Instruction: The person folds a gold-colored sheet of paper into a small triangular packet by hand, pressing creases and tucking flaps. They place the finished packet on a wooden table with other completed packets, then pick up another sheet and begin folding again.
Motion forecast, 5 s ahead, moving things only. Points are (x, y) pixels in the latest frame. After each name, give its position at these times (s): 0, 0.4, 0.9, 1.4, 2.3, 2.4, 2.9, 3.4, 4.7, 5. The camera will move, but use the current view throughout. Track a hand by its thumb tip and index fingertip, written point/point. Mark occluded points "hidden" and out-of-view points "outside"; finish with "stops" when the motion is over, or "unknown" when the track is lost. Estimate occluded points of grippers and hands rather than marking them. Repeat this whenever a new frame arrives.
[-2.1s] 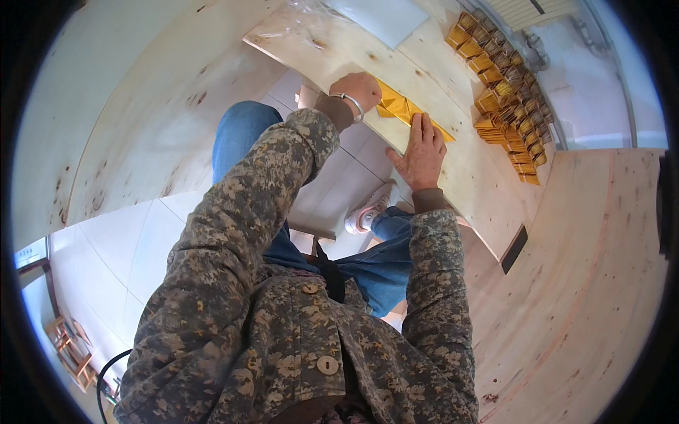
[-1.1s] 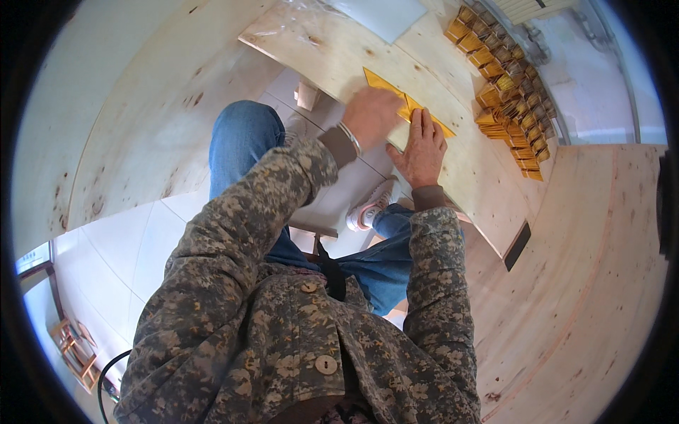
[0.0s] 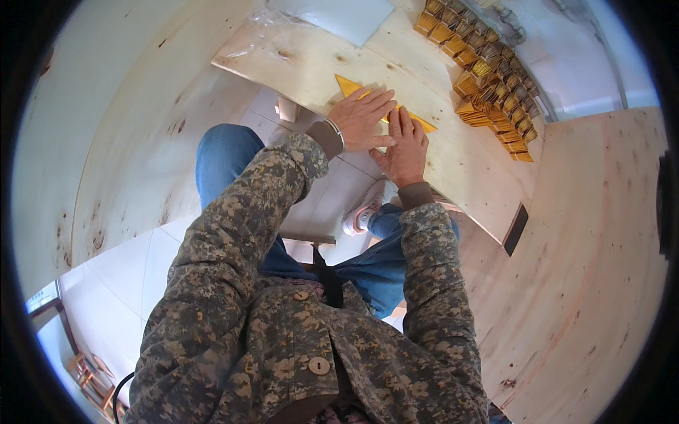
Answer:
folded gold foil paper: (388, 110) (387, 113) (386, 108) (391, 107) (391, 117) (390, 119) (390, 120) stops
left hand: (389, 139)/(391, 99) (384, 142)/(388, 102) (380, 135)/(381, 106) (364, 166)/(381, 130) (362, 148)/(373, 136) (363, 144)/(375, 135) (368, 136)/(374, 129) (366, 142)/(371, 135) (373, 135)/(376, 131) (374, 134)/(376, 130)

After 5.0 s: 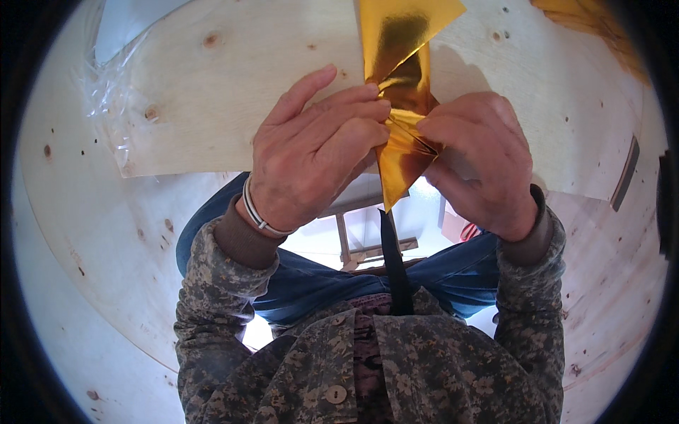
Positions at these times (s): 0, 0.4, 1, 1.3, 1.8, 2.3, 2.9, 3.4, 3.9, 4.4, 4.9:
folded gold foil paper: (405, 93) (402, 74) (400, 42) (402, 34) (404, 28) stops
left hand: (375, 137)/(374, 134) (376, 136)/(384, 111) (372, 121)/(351, 59) (376, 127)/(377, 108) (400, 151)/(398, 83) (394, 145)/(394, 80) (400, 143)/(392, 76) (398, 145)/(392, 78) (402, 139)/(390, 72) (397, 145)/(388, 73) (397, 142)/(387, 72)
right hand: (426, 153)/(422, 128) (432, 133)/(429, 116) (427, 110)/(419, 57) (430, 107)/(410, 52) (432, 103)/(410, 53) (437, 105)/(411, 56) (436, 106)/(410, 57) (433, 105)/(409, 58) (432, 103)/(410, 54) (428, 103)/(406, 57) (429, 102)/(407, 60)

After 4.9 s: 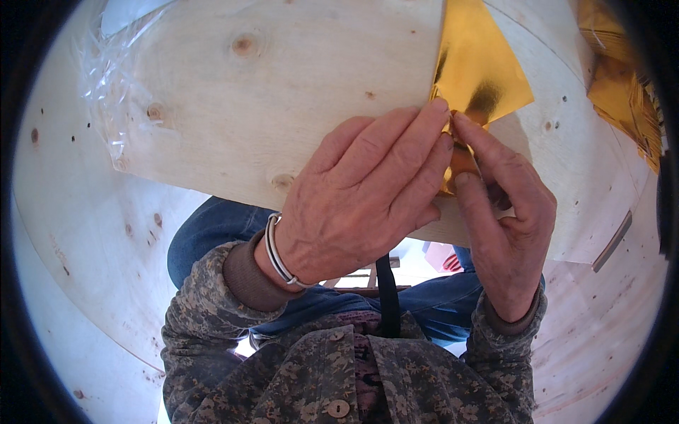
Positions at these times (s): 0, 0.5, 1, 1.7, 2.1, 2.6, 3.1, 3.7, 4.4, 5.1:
folded gold foil paper: (471, 93) (470, 95) (462, 121) (453, 125) (456, 126) (460, 124) (460, 125) (465, 124) (470, 108) (471, 110)
left hand: (425, 204)/(439, 136) (398, 166)/(434, 131) (399, 163)/(429, 126) (379, 149)/(427, 120) (384, 153)/(427, 121) (386, 148)/(434, 123) (396, 156)/(437, 125) (397, 162)/(438, 127) (396, 164)/(437, 130) (400, 170)/(440, 132)
right hand: (467, 174)/(460, 125) (469, 176)/(465, 122) (379, 260)/(405, 206) (385, 235)/(410, 179) (386, 234)/(411, 179) (366, 238)/(419, 175) (370, 234)/(418, 175) (379, 230)/(423, 175) (382, 234)/(418, 180) (387, 232)/(420, 181)

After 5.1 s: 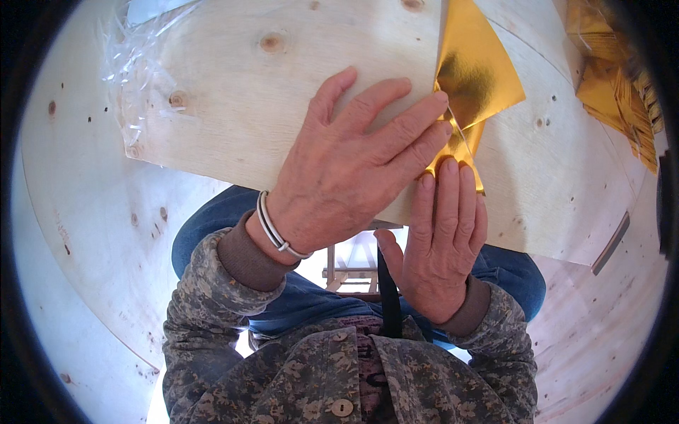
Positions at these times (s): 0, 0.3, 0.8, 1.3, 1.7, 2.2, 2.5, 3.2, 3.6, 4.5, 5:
folded gold foil paper: (468, 109) (469, 108) (469, 109) (468, 107) (466, 108) (467, 109) (467, 109) (452, 123) (452, 124) (466, 105) (464, 93)
right hand: (390, 226)/(422, 175) (392, 225)/(423, 176) (393, 228)/(423, 176) (396, 226)/(421, 174) (402, 224)/(420, 173) (401, 224)/(421, 173) (397, 223)/(419, 170) (389, 221)/(410, 171) (385, 221)/(412, 172) (376, 207)/(436, 147) (373, 187)/(426, 138)

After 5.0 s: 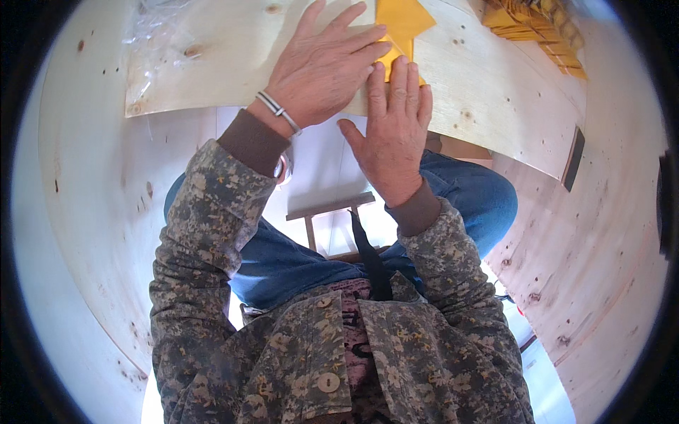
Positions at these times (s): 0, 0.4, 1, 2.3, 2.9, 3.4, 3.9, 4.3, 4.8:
folded gold foil paper: (397, 32) (396, 36) (395, 44) (400, 31) (398, 32) (392, 46) (383, 71) (397, 103) (402, 192)
left hand: (358, 63)/(383, 43) (356, 62)/(382, 42) (352, 63)/(381, 44) (365, 61)/(386, 41) (371, 57)/(384, 43) (368, 77)/(379, 67) (362, 114)/(376, 98) (363, 154)/(371, 136) (380, 235)/(393, 218)
right hand: (344, 121)/(377, 65) (337, 116)/(376, 63) (340, 121)/(388, 72) (356, 121)/(380, 68) (367, 120)/(386, 72) (394, 128)/(409, 105) (378, 116)/(363, 123) (402, 169)/(387, 161) (400, 259)/(396, 240)

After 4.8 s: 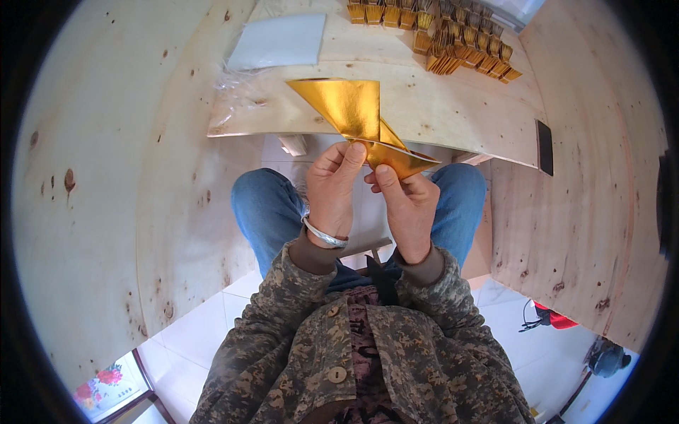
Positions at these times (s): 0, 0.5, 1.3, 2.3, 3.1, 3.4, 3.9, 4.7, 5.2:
folded gold foil paper: (364, 125) (376, 128) (436, 160) (443, 189) (442, 198) (440, 198) (441, 200) (444, 193) (436, 196)
left hand: (358, 146)/(366, 146) (394, 174)/(377, 153) (371, 168)/(389, 169) (378, 178)/(400, 186) (371, 170)/(398, 168) (367, 168)/(397, 170) (362, 165)/(391, 163) (371, 185)/(390, 181) (367, 192)/(385, 184)
right hand: (376, 169)/(374, 165) (392, 170)/(401, 144) (390, 196)/(375, 185) (382, 213)/(382, 179) (382, 219)/(381, 194) (380, 219)/(384, 190) (383, 221)/(384, 197) (386, 215)/(385, 197) (370, 222)/(377, 190)

